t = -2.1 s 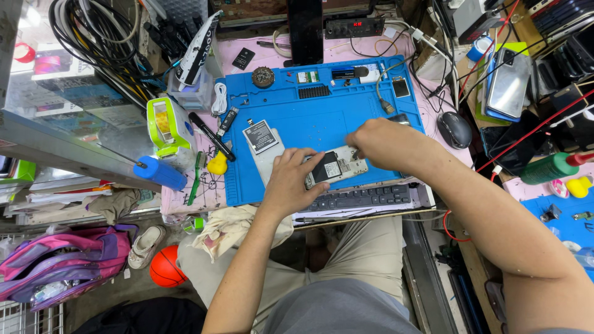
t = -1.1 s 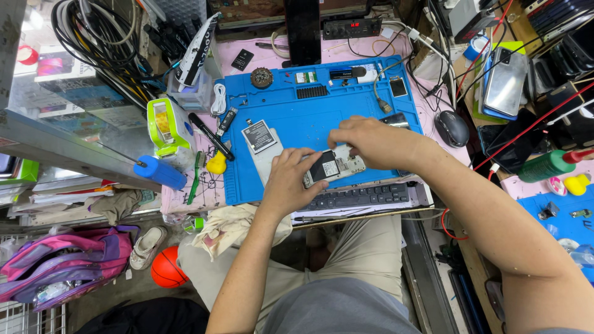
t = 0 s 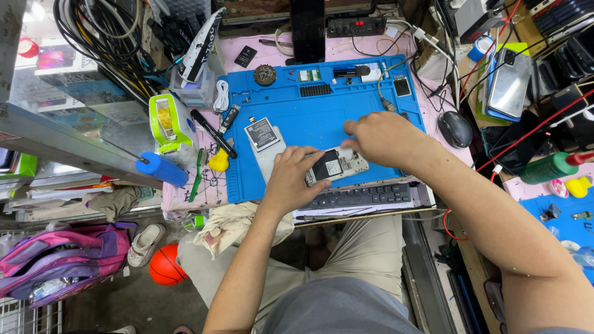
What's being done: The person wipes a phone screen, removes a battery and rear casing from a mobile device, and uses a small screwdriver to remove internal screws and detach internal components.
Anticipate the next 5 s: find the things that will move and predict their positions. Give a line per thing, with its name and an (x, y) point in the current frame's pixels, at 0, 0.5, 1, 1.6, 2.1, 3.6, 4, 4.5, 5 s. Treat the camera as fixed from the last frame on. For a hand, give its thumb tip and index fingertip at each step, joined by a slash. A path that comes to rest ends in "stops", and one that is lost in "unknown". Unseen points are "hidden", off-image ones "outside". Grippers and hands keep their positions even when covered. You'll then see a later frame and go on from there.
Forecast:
silver smartphone: (335, 166) (335, 165) (335, 166) (341, 163) (342, 160) (342, 170) (336, 181) (330, 182) (248, 197)
small precision screwdriver: hidden (357, 147) (357, 153) (374, 139) (382, 143) stops
left hand: (329, 186)/(322, 154) (328, 186)/(322, 155) (328, 186)/(323, 155) (329, 149)/(327, 148) (321, 151)/(314, 142) (306, 169)/(299, 143) (313, 166)/(309, 136) (317, 199)/(315, 179) (234, 191)/(231, 170)
right hand: (352, 148)/(357, 137) (366, 149)/(349, 145) (361, 154)/(360, 151) (377, 143)/(377, 136) (383, 148)/(385, 146) (365, 168)/(336, 153) (358, 175)/(330, 165) (359, 171)/(353, 157) (280, 188)/(265, 170)

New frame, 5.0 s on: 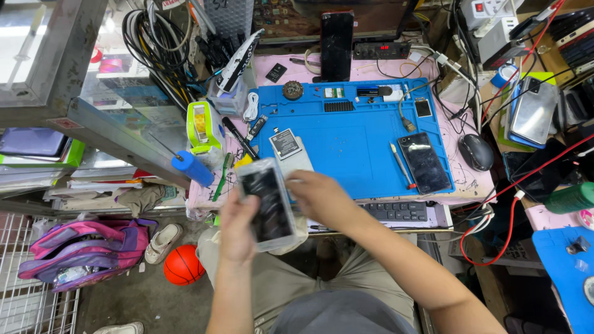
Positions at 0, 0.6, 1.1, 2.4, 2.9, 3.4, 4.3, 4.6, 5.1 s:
silver smartphone: (266, 204) (220, 203) (325, 161) (336, 163) (336, 162) (338, 164) (348, 169) (349, 171) (348, 178)
yellow-handled pry tool: (243, 161) (314, 171) (377, 180) (383, 179) (380, 179) (379, 174) (381, 164) (385, 168) (394, 163)
left hand: (255, 196)/(253, 177) (207, 198)/(209, 172) (340, 168)/(310, 136) (347, 164)/(324, 145) (347, 165)/(325, 148) (353, 168)/(329, 145) (350, 148)/(339, 130) (358, 153)/(351, 142) (362, 167)/(356, 152)
right hand: (297, 198)/(285, 180) (246, 191)/(231, 170) (374, 184)/(377, 167) (366, 175)/(371, 171) (364, 174)/(370, 172) (361, 165)/(371, 164) (362, 154)/(373, 154) (366, 155)/(376, 155) (371, 158)/(380, 157)

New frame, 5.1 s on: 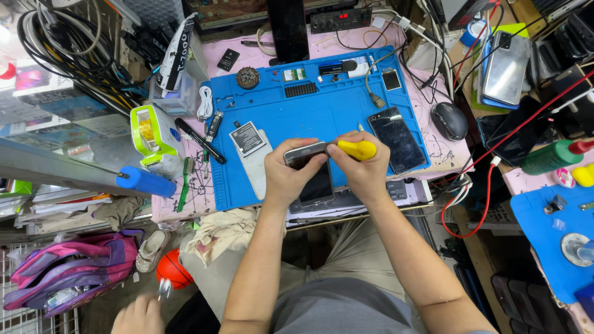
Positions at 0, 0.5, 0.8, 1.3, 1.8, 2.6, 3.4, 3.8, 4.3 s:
silver smartphone: (312, 171) (312, 162) (314, 161) (318, 161) (316, 154) (315, 146) (318, 143) (319, 149) (321, 154)
yellow-handled pry tool: (358, 148) (366, 149) (369, 145) (371, 156) (357, 160) (356, 147) (356, 152) (355, 158) (358, 150)
left hand: (324, 157)/(316, 142) (332, 161)/(324, 143) (335, 160)/(327, 142) (337, 153)/(332, 140) (336, 148)/(331, 136) (333, 148)/(321, 142) (338, 141)/(308, 129) (341, 148)/(309, 136) (342, 154)/(315, 141)

